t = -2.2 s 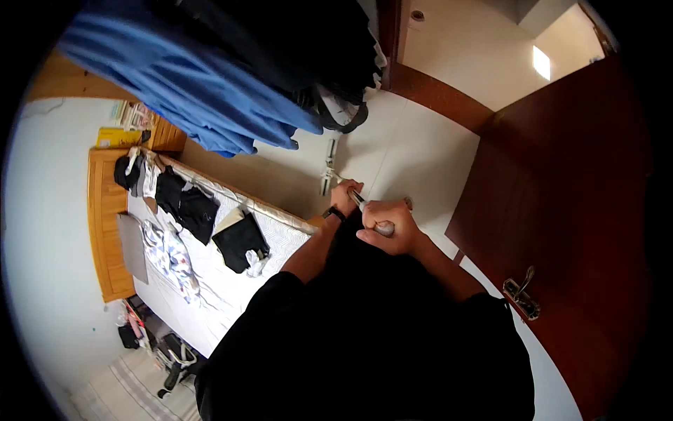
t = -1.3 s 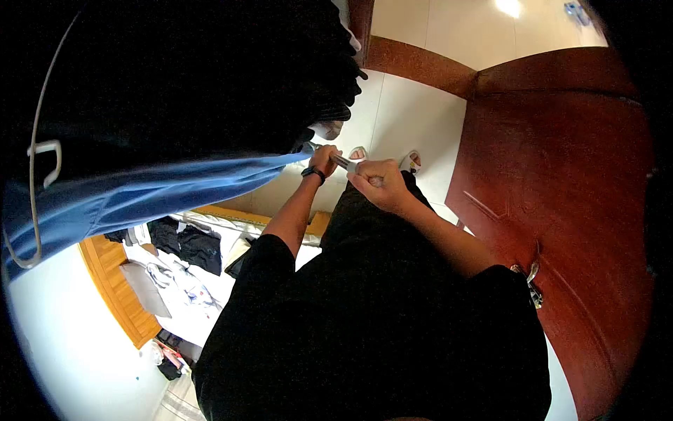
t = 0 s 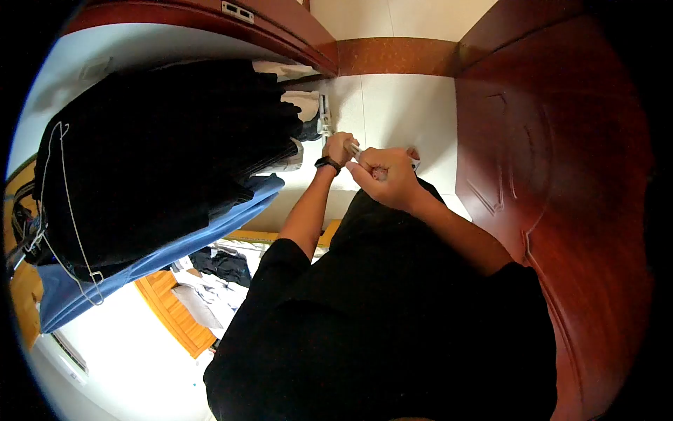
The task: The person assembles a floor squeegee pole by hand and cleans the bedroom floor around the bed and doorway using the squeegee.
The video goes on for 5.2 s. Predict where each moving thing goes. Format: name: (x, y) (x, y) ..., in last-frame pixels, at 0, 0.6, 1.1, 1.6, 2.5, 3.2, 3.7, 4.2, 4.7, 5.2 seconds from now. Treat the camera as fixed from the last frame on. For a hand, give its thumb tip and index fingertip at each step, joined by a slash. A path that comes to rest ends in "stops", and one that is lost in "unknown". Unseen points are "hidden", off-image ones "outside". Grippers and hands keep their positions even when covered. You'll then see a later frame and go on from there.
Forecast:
long-handled floor squeegee: (352, 149) (368, 145) (371, 168) (305, 204) (373, 178) (445, 253) (392, 253) (354, 237) (436, 279) (443, 334)
left hand: (355, 142)/(354, 145) (371, 140)/(367, 140) (381, 162)/(379, 158) (317, 194)/(315, 192) (377, 161)/(373, 161) (442, 238)/(441, 234) (395, 235)/(392, 227) (354, 215)/(351, 214) (434, 257)/(432, 251) (439, 315)/(439, 311)
right hand: (353, 165)/(369, 174) (388, 155)/(399, 174) (393, 187)/(408, 212) (298, 221)/(317, 223) (383, 195)/(398, 210) (476, 303)/(469, 317) (423, 294)/(419, 301) (360, 260)/(371, 267) (454, 323)/(447, 332) (458, 373)/(448, 380)

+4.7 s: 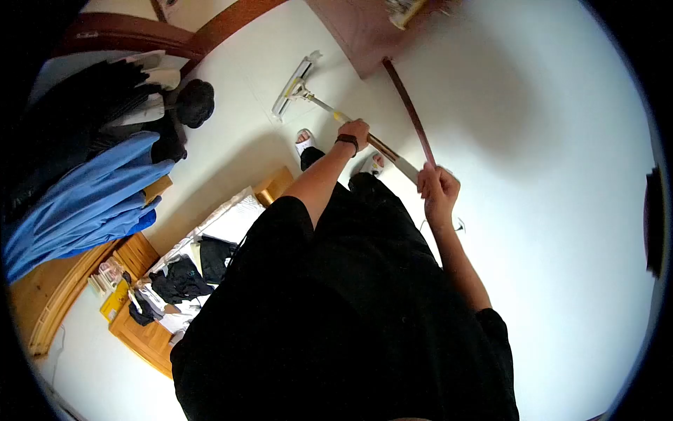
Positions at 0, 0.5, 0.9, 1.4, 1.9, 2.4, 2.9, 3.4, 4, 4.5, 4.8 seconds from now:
long-handled floor squeegee: (372, 140) (439, 213) (371, 206) (313, 180) (430, 225) (449, 291) (430, 261) (364, 182) (426, 262) (418, 319) (414, 326)
left hand: (367, 133)/(362, 129) (425, 204)/(422, 199) (363, 191)/(362, 182) (307, 163)/(300, 161) (413, 209)/(412, 201) (437, 279)/(436, 274) (414, 240)/(413, 234) (355, 162)/(352, 158) (412, 240)/(414, 235) (404, 299)/(405, 295) (396, 306)/(399, 302)
right hand: (428, 163)/(429, 185) (498, 250)/(491, 271) (428, 254)/(421, 271) (338, 197)/(347, 212) (473, 266)/(466, 280) (478, 335)/(470, 346) (464, 317)/(455, 332) (395, 218)/(392, 237) (454, 309)/(444, 322) (430, 361)/(421, 368) (426, 365)/(417, 372)

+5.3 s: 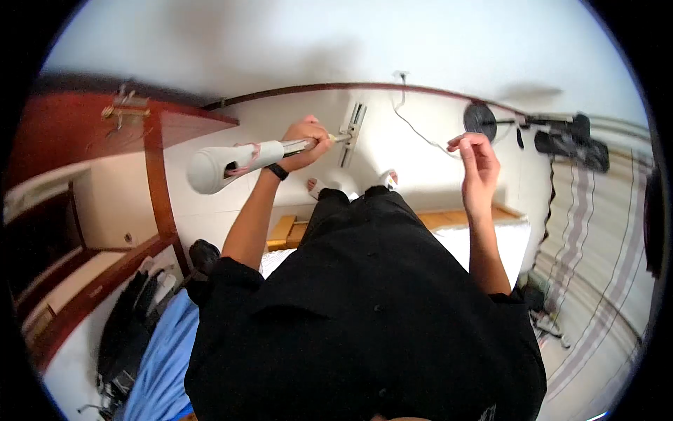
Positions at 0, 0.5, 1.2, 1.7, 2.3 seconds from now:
long-handled floor squeegee: (305, 144) (163, 234) (80, 276) (64, 270) (48, 264)
left hand: (332, 139)/(322, 144) (155, 203)/(168, 217) (74, 264)/(84, 276) (60, 261)/(66, 268) (45, 255)/(48, 259)
right hand: (462, 141)/(458, 141) (195, 168)/(199, 168) (81, 219)/(84, 218) (65, 227)/(67, 226) (44, 233)/(46, 233)

